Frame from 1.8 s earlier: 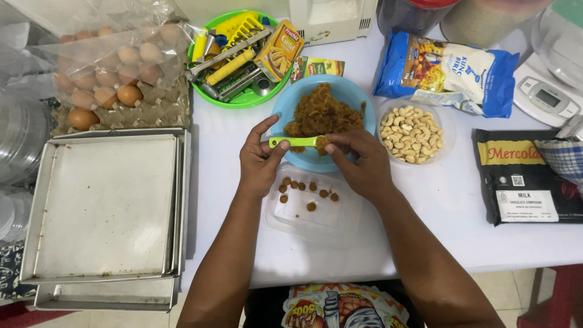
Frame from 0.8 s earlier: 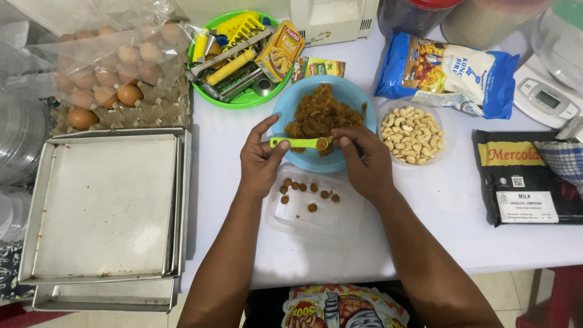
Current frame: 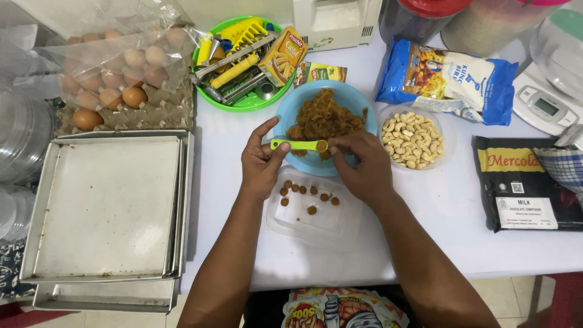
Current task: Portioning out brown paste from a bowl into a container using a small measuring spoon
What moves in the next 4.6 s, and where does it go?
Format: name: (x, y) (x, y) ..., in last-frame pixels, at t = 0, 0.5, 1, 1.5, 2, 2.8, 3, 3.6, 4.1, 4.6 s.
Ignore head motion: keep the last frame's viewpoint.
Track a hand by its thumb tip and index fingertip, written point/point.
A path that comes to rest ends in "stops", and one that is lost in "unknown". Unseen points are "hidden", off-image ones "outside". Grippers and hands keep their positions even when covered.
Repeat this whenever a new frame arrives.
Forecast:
right hand: (333, 145)/(329, 137) (342, 144)/(336, 128) (322, 148)/(321, 131) (326, 147)/(328, 132) (322, 150)/(323, 138) (339, 143)/(325, 133) (345, 145)/(327, 133) (339, 154)/(323, 143) stops

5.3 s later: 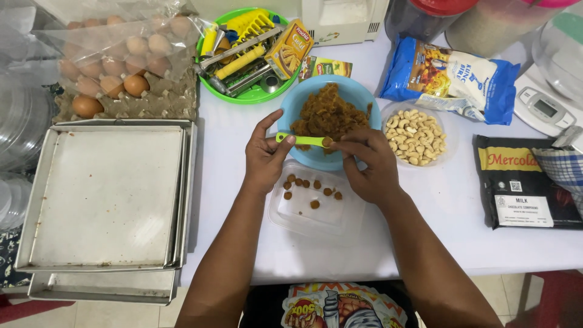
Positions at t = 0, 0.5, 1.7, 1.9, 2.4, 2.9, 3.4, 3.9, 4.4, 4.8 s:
right hand: (350, 147)/(332, 143) (343, 152)/(328, 142) (349, 150)/(331, 147) (347, 149)/(331, 137) (331, 151)/(326, 140) (328, 152)/(325, 144) (336, 141)/(329, 134) (340, 141)/(331, 136) (332, 141)/(330, 136) (329, 150)/(328, 139)

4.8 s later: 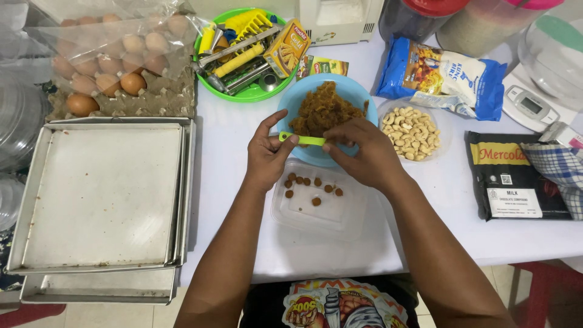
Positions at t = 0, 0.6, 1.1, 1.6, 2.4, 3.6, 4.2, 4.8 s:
small ball of brown paste: (333, 141) (335, 139) hidden hidden (304, 189) stops
left hand: (293, 138)/(283, 112) (292, 139)/(282, 114) (291, 136)/(279, 111) (287, 133)/(275, 110) (286, 131)/(274, 109) (291, 143)/(296, 128) (290, 147)/(299, 140) (297, 166)/(305, 161)
right hand: (328, 145)/(326, 134) (343, 129)/(329, 128) (342, 143)/(339, 131) (339, 180)/(336, 167) (306, 194)/(296, 184) (384, 156)/(387, 146) stops

